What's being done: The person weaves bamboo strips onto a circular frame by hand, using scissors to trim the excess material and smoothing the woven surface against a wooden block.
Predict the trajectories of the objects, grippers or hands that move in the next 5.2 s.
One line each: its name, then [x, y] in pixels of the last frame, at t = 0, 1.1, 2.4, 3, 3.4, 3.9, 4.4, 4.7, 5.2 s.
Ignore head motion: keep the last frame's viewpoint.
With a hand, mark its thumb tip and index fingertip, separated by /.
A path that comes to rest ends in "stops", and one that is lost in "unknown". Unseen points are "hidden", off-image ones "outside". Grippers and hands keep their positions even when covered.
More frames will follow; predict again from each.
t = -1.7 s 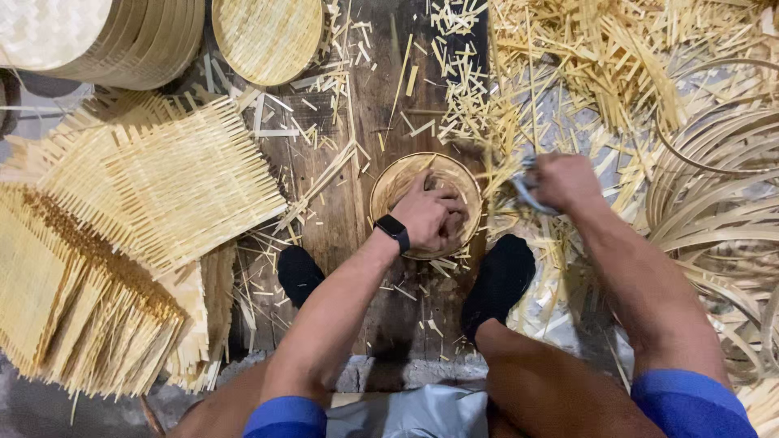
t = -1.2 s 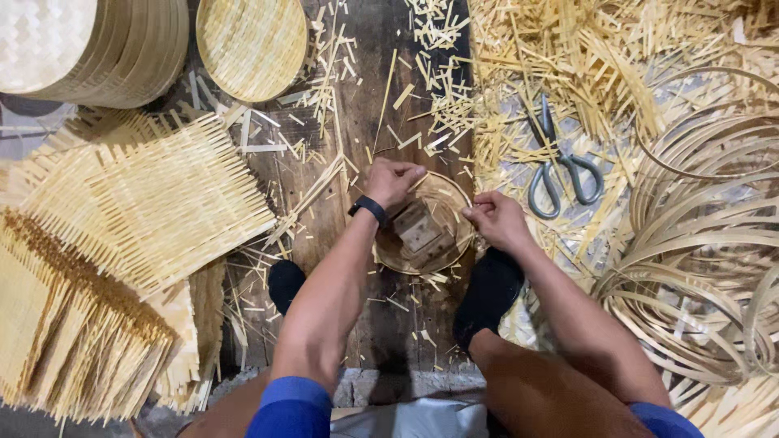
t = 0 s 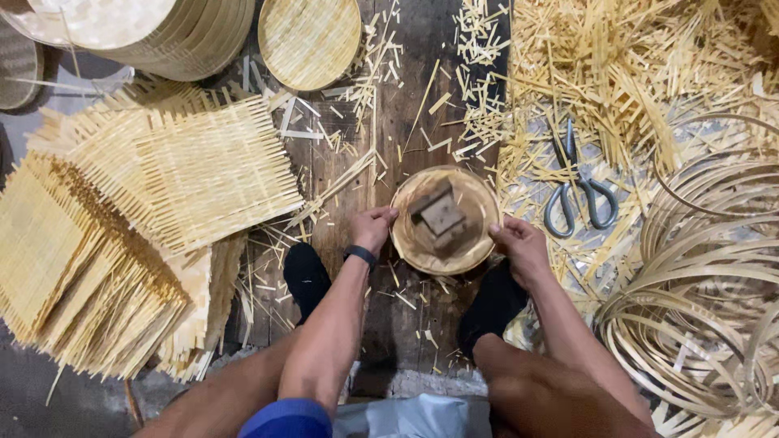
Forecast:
round wooden mold with block handle: [443, 219] [439, 226] [476, 223] hidden hidden hidden hidden hidden hidden
round woven bamboo tray: [444, 220] [434, 221] [310, 40] stops
woven bamboo mat: [219, 174] [219, 174] [179, 143] [428, 196] stops
bamboo hoop: hidden hidden hidden hidden hidden [735, 208] [658, 102] [506, 255] [492, 335]
left hand: [394, 212]/[391, 210] [385, 202]/[391, 201] [203, 162]/[198, 151] [440, 252]/[443, 243] [377, 203]/[368, 196] [359, 192]/[319, 178] [575, 235]/[578, 185] [476, 209]/[492, 195] [438, 192]/[439, 255]
right hand: [494, 231]/[496, 231] [438, 260]/[444, 197] [517, 228]/[517, 213] [482, 211]/[487, 194] [483, 202]/[504, 183] [705, 197]/[697, 200] outside/[737, 119] [555, 208]/[597, 192] [452, 256]/[453, 251]

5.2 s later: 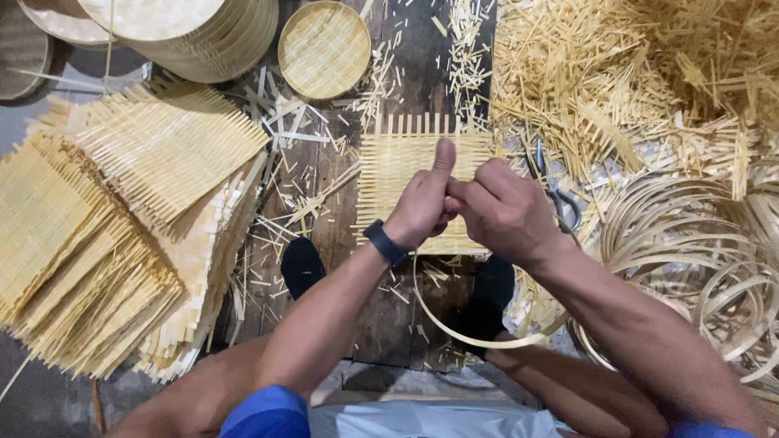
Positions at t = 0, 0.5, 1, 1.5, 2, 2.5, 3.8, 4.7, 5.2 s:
woven bamboo mat: [426, 189] [426, 189] [426, 189] [426, 189] [426, 189] [426, 189] [425, 170] [415, 185] [413, 199]
bamboo hoop: [489, 268] [451, 206] [437, 209] [423, 181] [413, 197] [418, 195] [420, 187] [413, 196] [411, 206]
left hand: [444, 147]/[441, 208] [377, 140]/[396, 155] [377, 152]/[372, 177] [355, 157]/[364, 166] [364, 198]/[357, 191] [370, 193]/[359, 191] [411, 138]/[410, 140] [411, 142]/[398, 156] [391, 148]/[372, 171]
right hand: [456, 199]/[457, 194] [539, 152]/[511, 163] [517, 157]/[515, 188] [494, 174]/[484, 179] [464, 189]/[470, 183] [468, 189]/[475, 185] [410, 192]/[412, 184] [442, 151]/[437, 172] [499, 155]/[502, 168]

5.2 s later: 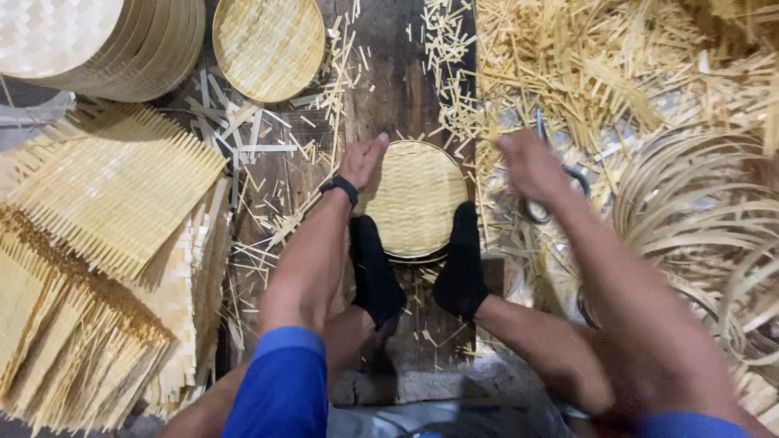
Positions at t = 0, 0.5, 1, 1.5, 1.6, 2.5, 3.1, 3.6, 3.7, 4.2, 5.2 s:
metal scissors: [548, 168] [541, 170] [536, 194] [491, 215] [469, 211] [479, 186] [487, 189] [486, 182] [482, 183] [489, 183] [481, 182]
round wooden mold with block handle: hidden [408, 186] [399, 191] [408, 201] [406, 205] [422, 207] [416, 209] [420, 203] [418, 204] [412, 203] [412, 210]
left hand: [383, 139]/[368, 164] [407, 233]/[404, 228] [432, 199]/[387, 163] [434, 224]/[417, 178] [432, 227]/[417, 180] [442, 235]/[406, 176] [417, 248]/[425, 179] [433, 230]/[407, 172] [427, 234]/[417, 172] [398, 218]/[437, 181] [418, 245]/[415, 176]
right hand: [506, 143]/[512, 153] [541, 208]/[558, 196] [521, 229]/[523, 228] [473, 215]/[476, 225] [464, 224]/[469, 235] [486, 199]/[509, 189] [498, 205]/[519, 189] [495, 198]/[520, 184] [494, 195]/[515, 181] [497, 198]/[518, 188] [501, 194]/[514, 189]

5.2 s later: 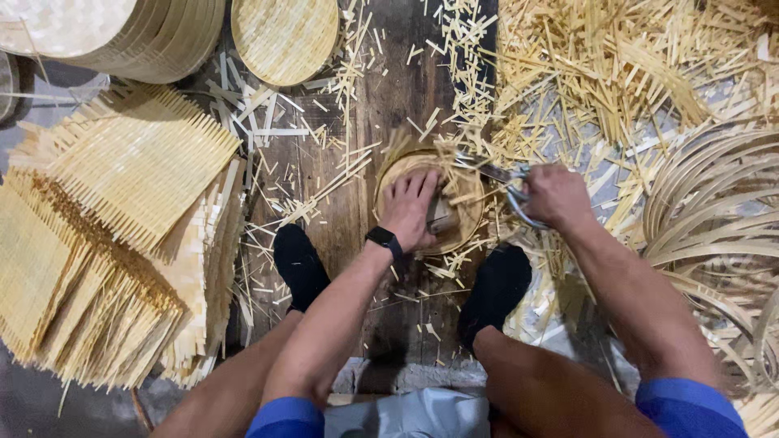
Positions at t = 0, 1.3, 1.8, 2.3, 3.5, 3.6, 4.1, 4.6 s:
metal scissors: [505, 178] [510, 182] [590, 159] [597, 160] stops
round wooden mold with block handle: [428, 203] [428, 208] [428, 209] [417, 226] [427, 182] [426, 178] [430, 162] [454, 193]
woven bamboo mat: [428, 202] [427, 205] [427, 205] [437, 223] [444, 186] [442, 182] [450, 164] [465, 174]
bamboo hoop: [428, 202] [427, 205] [427, 205] [437, 223] [444, 186] [442, 182] [450, 164] [465, 174]
left hand: [430, 241]/[431, 169] [415, 225]/[456, 196] [440, 209]/[449, 168] [442, 178]/[436, 170] [404, 191]/[405, 191] [403, 191]/[404, 190] [414, 205]/[418, 194] [424, 202]/[406, 175]
right hand: [525, 192]/[541, 187] [514, 197]/[544, 190] [563, 192]/[573, 180] [460, 218]/[465, 217] [480, 203]/[482, 217] [484, 206]/[482, 214] [477, 198]/[478, 201] [453, 209]/[494, 178]

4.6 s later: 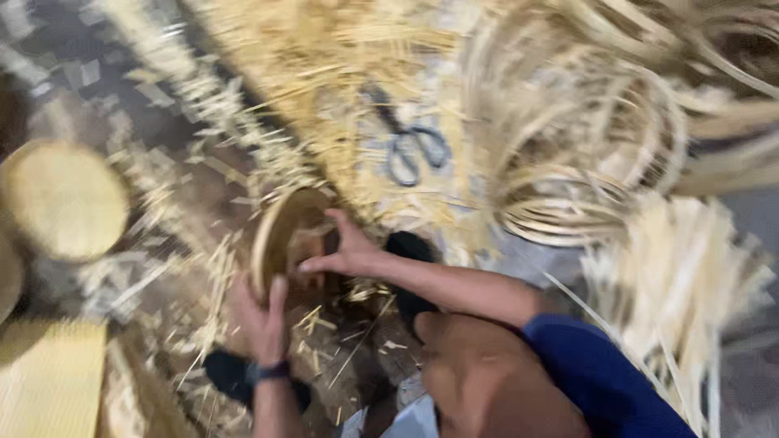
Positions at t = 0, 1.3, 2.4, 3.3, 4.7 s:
round wooden mold with block handle: [304, 249] [359, 212] [337, 227] [300, 236] hidden
woven bamboo mat: [282, 241] [294, 266] [51, 237] stops
bamboo hoop: [282, 241] [294, 266] [51, 237] stops
woven bamboo mat: [49, 377] [49, 377] [49, 377] outside [273, 269]
left hand: [279, 284]/[251, 270] [243, 298]/[250, 292] [301, 252]/[299, 245] outside [211, 327]/[191, 328]
right hand: [306, 269]/[329, 209] [373, 210]/[359, 193] [365, 207]/[338, 219] [360, 228]/[361, 237] [576, 130]/[615, 117]

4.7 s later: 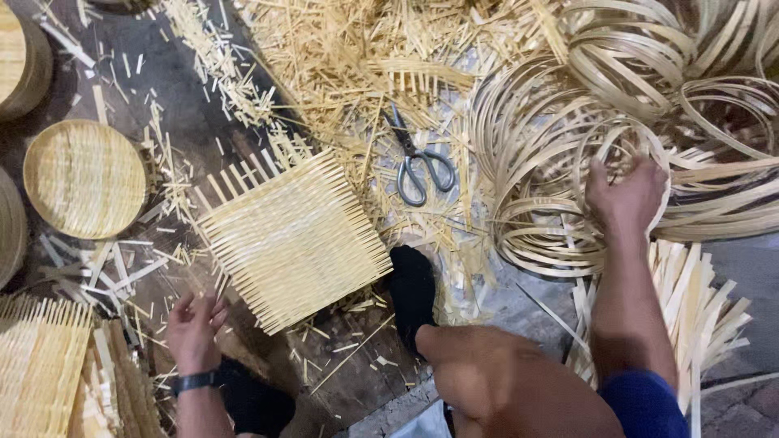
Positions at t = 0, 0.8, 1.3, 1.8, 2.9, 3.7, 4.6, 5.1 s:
bamboo hoop: [621, 176] [396, 167] [377, 293] [367, 256] [328, 263] [321, 230] stops
left hand: [212, 295]/[191, 294] [408, 254]/[393, 224] [284, 207]/[338, 228] [297, 222]/[312, 219] [221, 251]/[236, 273] [268, 253]/[262, 248] [273, 243]/[267, 248] [273, 246]/[267, 250]
right hand: [594, 162]/[632, 156] [447, 184]/[431, 183] [340, 245]/[328, 232] [346, 191]/[350, 171] [369, 165]/[382, 202] [362, 198]/[365, 189] stops

